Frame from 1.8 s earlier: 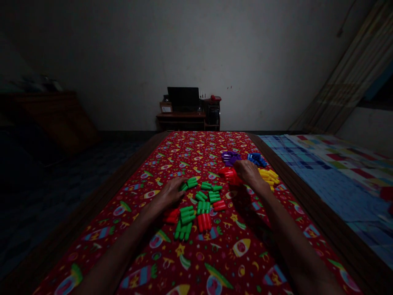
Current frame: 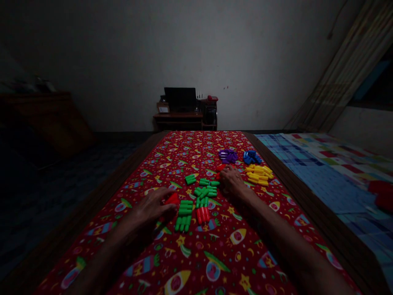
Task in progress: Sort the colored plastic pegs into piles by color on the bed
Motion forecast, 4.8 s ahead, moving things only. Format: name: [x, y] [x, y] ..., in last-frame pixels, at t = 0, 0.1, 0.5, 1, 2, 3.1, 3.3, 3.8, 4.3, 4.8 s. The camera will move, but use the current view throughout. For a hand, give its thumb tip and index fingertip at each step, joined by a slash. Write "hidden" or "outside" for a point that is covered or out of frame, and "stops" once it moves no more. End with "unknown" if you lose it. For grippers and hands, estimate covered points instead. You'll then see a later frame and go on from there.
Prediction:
red peg block: [173, 200] [175, 194] [205, 181] [232, 172] hidden hidden hidden hidden hidden hidden
red peg block: [203, 215] [203, 215] [203, 215] [203, 215] [220, 167] hidden hidden hidden hidden hidden
green peg block: [214, 184] [214, 184] [214, 184] [214, 184] [214, 184] [212, 185] [211, 185] [250, 191] [255, 191] [255, 191]
green peg block: [212, 192] [212, 192] [212, 192] [212, 192] [212, 192] [212, 192] [212, 192] [212, 192] [216, 195] [232, 197]
green peg block: [182, 223] [182, 223] [182, 223] [182, 223] [182, 223] [182, 223] [182, 223] [182, 223] [182, 223] [191, 211]
left hand: [175, 203]/[175, 193] [179, 197]/[178, 187] [206, 187]/[207, 173] [202, 205]/[207, 198] [203, 182]/[202, 183] [189, 179]/[192, 175] [190, 180]/[193, 178] [189, 181]/[193, 181] [193, 194]/[196, 178] [198, 220]/[204, 196]
right hand: [224, 181]/[219, 178] [223, 180]/[219, 178] [208, 179]/[204, 175] [230, 167]/[228, 164] [225, 167]/[221, 165] [218, 181]/[212, 177] [216, 193]/[209, 189] [250, 188]/[246, 187] [219, 203]/[212, 191] [237, 200]/[231, 192]

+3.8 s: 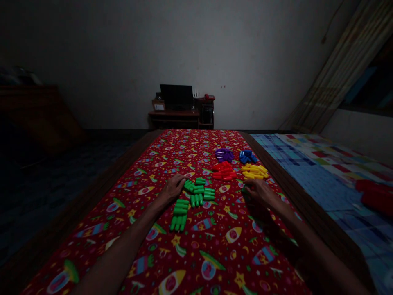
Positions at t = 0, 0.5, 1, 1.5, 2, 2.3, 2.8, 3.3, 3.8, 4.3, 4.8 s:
green peg block: [209, 194] [212, 195] [229, 196] [247, 198] [247, 198] [247, 198] hidden hidden hidden hidden hidden
green peg block: [196, 200] [196, 200] [197, 197] [198, 193] [236, 193] [239, 192] hidden hidden hidden hidden hidden
green peg block: [178, 223] [178, 223] [187, 211] [185, 208] [185, 208] hidden hidden hidden hidden hidden hidden
green peg block: hidden hidden hidden hidden [196, 190] [207, 205] [245, 191] hidden hidden hidden hidden
green peg block: hidden hidden hidden hidden hidden hidden [198, 189] [214, 201] [243, 190] hidden hidden
green peg block: hidden hidden hidden hidden hidden hidden hidden [180, 200] [186, 200] [193, 198] [224, 199]
green peg block: hidden hidden hidden hidden hidden hidden hidden hidden [185, 211] [195, 210] [205, 210]
left hand: [186, 180]/[189, 181] [190, 194]/[193, 178] [194, 219]/[200, 195] [187, 196]/[190, 191] [188, 194]/[186, 181] [213, 205]/[206, 183] [200, 195]/[203, 184] [210, 203]/[212, 197] [189, 203]/[193, 193] [193, 205]/[200, 190] [211, 197]/[214, 190]
right hand: [246, 187]/[242, 187] [216, 202]/[209, 191] [233, 199]/[227, 191] [206, 200]/[197, 194] [241, 196]/[234, 192] [219, 209]/[209, 199] [250, 194]/[243, 190] [225, 207]/[218, 198] [243, 183]/[239, 185] [239, 186]/[233, 186] [227, 198]/[222, 197]

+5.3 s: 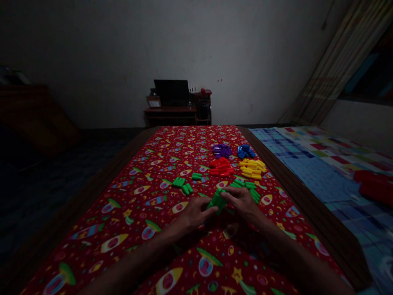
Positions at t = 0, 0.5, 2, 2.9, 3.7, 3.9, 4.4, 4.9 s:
green peg block: [220, 197] [251, 184] hidden hidden hidden hidden hidden hidden
green peg block: [213, 206] [207, 198] [239, 188] hidden hidden hidden hidden hidden
green peg block: [178, 183] [178, 183] [180, 190] [235, 186] hidden hidden hidden hidden
green peg block: [187, 189] [187, 189] [187, 189] [192, 189] [226, 188] [235, 188] hidden hidden
green peg block: [196, 176] [196, 176] [196, 176] [196, 176] [196, 176] [196, 176] [198, 176] [230, 175]
left hand: [217, 207]/[214, 208] [208, 201]/[201, 206] [181, 182]/[183, 176] [196, 190]/[200, 184] [215, 205]/[213, 192] [208, 197]/[210, 189] [196, 181]/[198, 177] [225, 179]/[227, 175]
right hand: [224, 191]/[221, 195] [248, 182]/[247, 180] [241, 184]/[236, 185] [238, 183]/[235, 182] [219, 211]/[210, 201] [233, 191]/[228, 187] [251, 178]/[246, 178] [260, 204]/[257, 198]

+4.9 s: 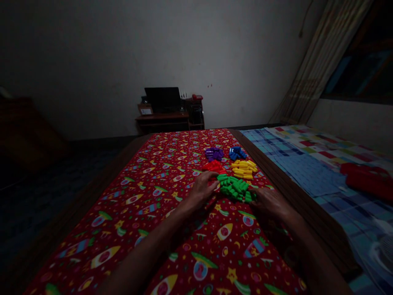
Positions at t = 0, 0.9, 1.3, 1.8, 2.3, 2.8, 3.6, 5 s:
left hand: [217, 181]/[219, 177] [227, 187]/[230, 180] [223, 186]/[227, 179] [218, 188]/[222, 180] [234, 198]/[234, 183] [234, 193]/[236, 181] [225, 181]/[230, 173] [140, 188]/[143, 184]
right hand: [252, 204]/[249, 198] [242, 183]/[239, 181] [248, 179]/[243, 181] [244, 180]/[242, 187] [242, 182]/[237, 185] [243, 182]/[238, 186] [249, 176]/[246, 183] [267, 174]/[263, 179]

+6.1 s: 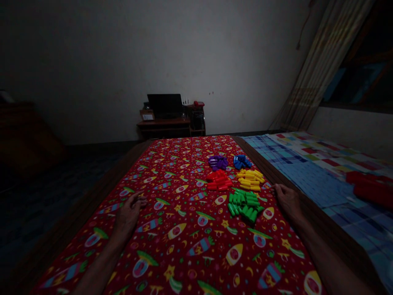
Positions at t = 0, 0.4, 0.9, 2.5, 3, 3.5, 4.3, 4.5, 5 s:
pile of green pegs: [245, 205] [245, 205] [245, 205] [245, 205] [244, 204] [213, 188] [163, 205] [158, 207] [155, 215]
pile of red pegs: [219, 180] [219, 180] [219, 180] [219, 180] [213, 187] [192, 186] [154, 180] [156, 180] [153, 186]
pile of yellow pegs: [251, 179] [251, 179] [251, 179] [236, 182] [234, 183] [206, 176] [173, 186] [174, 190] [170, 198]
pile of blue pegs: [243, 162] [243, 162] [243, 162] [217, 166] [210, 171] [194, 167] [182, 168] [179, 169] [177, 175]
pile of purple pegs: [218, 162] [218, 162] [218, 162] [203, 164] [194, 174] [183, 176] [164, 176] [159, 176] [147, 176]
left hand: [141, 200]/[143, 194] [142, 200]/[143, 194] [142, 200]/[144, 194] [146, 202]/[149, 200] [262, 232]/[266, 222] [224, 202]/[225, 198] [159, 194]/[161, 183] [152, 190]/[152, 180] [147, 187]/[140, 179]
right hand: [276, 185]/[272, 190] [276, 185]/[272, 190] [276, 185]/[272, 190] [212, 147]/[204, 155] [234, 154]/[226, 161] [207, 165]/[200, 172] [200, 151]/[199, 156] [193, 154]/[194, 160] [152, 173]/[153, 181]

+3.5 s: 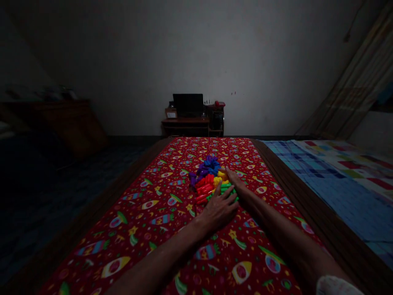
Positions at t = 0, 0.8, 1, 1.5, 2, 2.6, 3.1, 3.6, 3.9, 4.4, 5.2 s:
pile of green pegs: [226, 193] [176, 201] [171, 202] [168, 210] [168, 213] [163, 218] stops
pile of red pegs: [205, 188] [170, 175] [172, 176] [169, 181] [166, 188] [168, 176] [173, 185] [167, 193] [167, 193] [171, 199] [174, 199]
pile of yellow pegs: [220, 179] [187, 184] [188, 188] [183, 195] [187, 195] [178, 184] [173, 167] [169, 173] [169, 173] [177, 182] [169, 179]
pile of blue pegs: [209, 168] [197, 167] [194, 167] [192, 173] [189, 181] [191, 177] [191, 177] [191, 177] [191, 177] [195, 181] [176, 175]
pile of purple pegs: [198, 175] [180, 173] [176, 173] [165, 171] [160, 175] hidden hidden hidden hidden hidden hidden
left hand: [237, 210]/[238, 206] [174, 190]/[176, 180] [168, 185]/[169, 176] [164, 182]/[159, 173] [171, 193]/[165, 175] [170, 195]/[170, 180] [167, 177]/[163, 164] [159, 180]/[160, 171] [155, 172]/[155, 167] [166, 165]/[169, 162] [172, 186]/[171, 173]
right hand: [223, 168]/[215, 173] [216, 152]/[215, 157] [209, 154]/[209, 161] [170, 170]/[169, 177] [205, 183]/[200, 182] [185, 196]/[179, 184] [173, 171]/[170, 158] [174, 155]/[171, 152] [171, 160]/[171, 163] [178, 161]/[171, 164] [172, 189]/[169, 171]

